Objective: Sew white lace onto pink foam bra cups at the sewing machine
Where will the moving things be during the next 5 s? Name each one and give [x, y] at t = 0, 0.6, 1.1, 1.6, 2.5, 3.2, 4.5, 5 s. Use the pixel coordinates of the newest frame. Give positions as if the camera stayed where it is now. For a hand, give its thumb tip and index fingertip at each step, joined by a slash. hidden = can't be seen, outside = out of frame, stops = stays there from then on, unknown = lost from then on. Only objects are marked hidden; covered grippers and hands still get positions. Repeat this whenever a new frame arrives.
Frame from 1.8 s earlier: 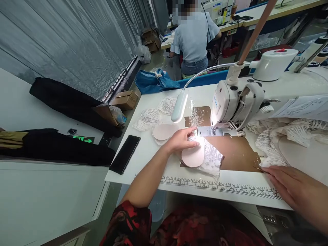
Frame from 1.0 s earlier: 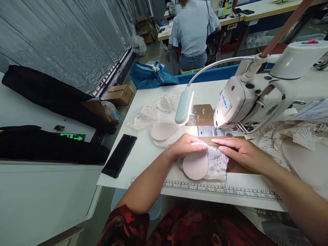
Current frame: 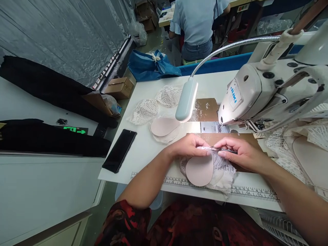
pink foam bra cup with white lace: [206, 170] [208, 173] [218, 178] [221, 180] [222, 177] [239, 181] stops
pink foam bra cup with white lace: [166, 128] [166, 128] [166, 128] [166, 128] [166, 128] [189, 154] [191, 155] [195, 157]
black metal thread snips: [221, 150] [219, 149] [222, 149] [228, 151] [226, 143] [225, 147] [215, 142] [209, 141]
left hand: [213, 155]/[211, 156] [210, 159]/[212, 155] [207, 153]/[214, 139] [218, 159]/[215, 155] [215, 157]/[204, 162] [197, 135]/[194, 138] [203, 141]/[203, 141] [209, 145]/[206, 145]
right hand: [217, 152]/[214, 149] [214, 152]/[211, 147] [212, 153]/[215, 156] [219, 156]/[217, 156] [222, 147]/[220, 142] [214, 150]/[210, 141] [217, 143]/[212, 141] [208, 142]/[206, 143]

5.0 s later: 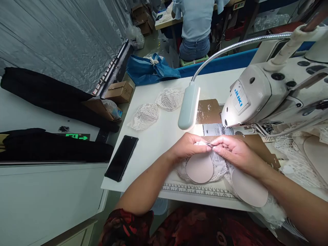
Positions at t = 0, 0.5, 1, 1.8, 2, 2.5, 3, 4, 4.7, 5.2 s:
pink foam bra cup with white lace: [251, 188] [251, 188] [251, 188] [251, 188] [251, 188] [251, 188] [252, 199] [170, 99] stops
pink foam bra cup with white lace: [202, 167] [203, 162] [202, 168] [205, 173] [205, 172] [205, 172] [206, 172] [139, 118] [143, 115] [143, 115]
black metal thread snips: [214, 146] [224, 149] [226, 145] [223, 151] [225, 158] [222, 149] [265, 181] hidden hidden hidden
left hand: [214, 150]/[211, 149] [202, 148]/[204, 135] [214, 154]/[215, 153] [209, 162]/[212, 155] [196, 159]/[202, 145] [198, 162]/[207, 137] [196, 165]/[202, 136] [151, 125]/[150, 114] [327, 177]/outside outside
right hand: [213, 147]/[210, 148] [214, 151]/[214, 153] [225, 147]/[218, 143] [214, 151]/[212, 149] [218, 156]/[224, 165] [212, 151]/[216, 155] [256, 179]/[254, 172] unknown

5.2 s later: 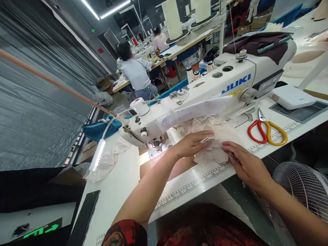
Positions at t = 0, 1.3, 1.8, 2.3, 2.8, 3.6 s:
pink foam bra cup with white lace: [215, 148] [131, 192] [133, 212] [136, 214] [140, 215] [141, 210]
pink foam bra cup with white lace: hidden [88, 214] [131, 191] [112, 202] stops
left hand: [209, 146]/[216, 137] [68, 206]/[77, 217] [128, 193]/[133, 184] [134, 220]/[133, 191] [116, 245]/[142, 214] [127, 196]/[136, 208]
right hand: [231, 158]/[221, 148] [132, 185]/[137, 185] [124, 217]/[132, 213] unknown

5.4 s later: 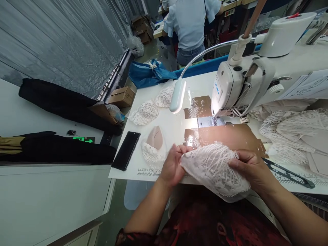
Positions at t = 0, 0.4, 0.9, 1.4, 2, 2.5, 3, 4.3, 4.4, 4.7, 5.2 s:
pink foam bra cup with white lace: [215, 169] [208, 160] [205, 177] [205, 176] [213, 170] [206, 146] [202, 131] [202, 130] [202, 130] [201, 129] [199, 124]
left hand: [178, 145]/[189, 156] [206, 172]/[207, 161] [210, 186]/[208, 167] [207, 169]/[206, 171] [219, 167]/[215, 164] [192, 124]/[188, 132] [221, 140]/[216, 146] [211, 130]/[214, 125] [211, 130]/[214, 124] [210, 129]/[214, 123] [207, 127]/[211, 119]
right hand: [224, 161]/[222, 166] [225, 155]/[229, 164] [211, 174]/[214, 180] [210, 165]/[217, 174] [217, 157]/[222, 165] [231, 137]/[228, 139] [225, 138]/[218, 140] [223, 134]/[214, 136] [223, 134]/[214, 135] [225, 133]/[215, 130] [226, 133]/[214, 128]

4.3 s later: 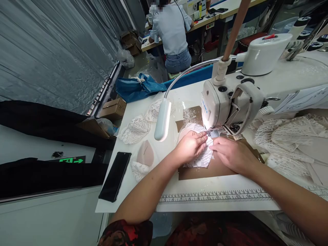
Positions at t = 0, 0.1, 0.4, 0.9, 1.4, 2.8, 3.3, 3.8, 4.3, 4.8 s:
pink foam bra cup with white lace: [197, 146] [197, 146] [196, 145] [193, 139] [144, 154] stops
pink foam bra cup with white lace: [143, 160] [143, 160] [143, 160] [143, 160] [144, 169] [245, 208] [221, 186] [222, 219] [213, 207] [212, 204]
left hand: [206, 144]/[209, 138] [207, 144]/[209, 137] [205, 143]/[209, 136] [203, 140]/[206, 131] [162, 159]/[158, 148] [194, 191]/[187, 196] [185, 204]/[182, 169] outside/[208, 191] [191, 193]/[199, 194] [194, 190]/[198, 199]
right hand: [219, 148]/[211, 150] [220, 148]/[211, 149] [221, 146]/[211, 142] [222, 146]/[210, 140] [222, 148]/[211, 143] [255, 185]/[242, 183] [226, 236]/[220, 226] [217, 204]/[212, 198] [225, 191]/[212, 176] [224, 197]/[221, 201]

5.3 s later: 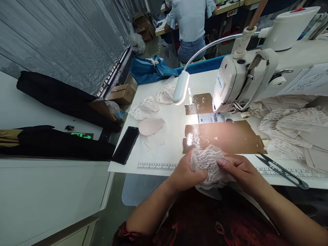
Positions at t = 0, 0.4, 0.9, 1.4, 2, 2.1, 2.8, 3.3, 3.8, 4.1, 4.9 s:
pink foam bra cup with white lace: [210, 168] [218, 163] [216, 165] [215, 169] [217, 165] [218, 163] [200, 123] [198, 123] [199, 119] [198, 119] [211, 145]
left hand: [210, 177]/[208, 156] [189, 155]/[197, 156] [196, 167]/[197, 150] [217, 173]/[214, 165] [219, 153]/[215, 156] [218, 148]/[211, 154] [215, 132]/[214, 137] [216, 127]/[219, 127] [212, 123]/[215, 120] [209, 123]/[212, 116] [213, 134]/[214, 129]
right hand: [218, 163]/[218, 172] [225, 158]/[232, 165] [221, 164]/[223, 165] [220, 157]/[222, 163] [223, 150]/[226, 158] [221, 146]/[226, 154] [227, 128]/[217, 128] [230, 132]/[216, 127] [230, 131]/[215, 123] [230, 131]/[216, 125] [225, 132]/[222, 136]

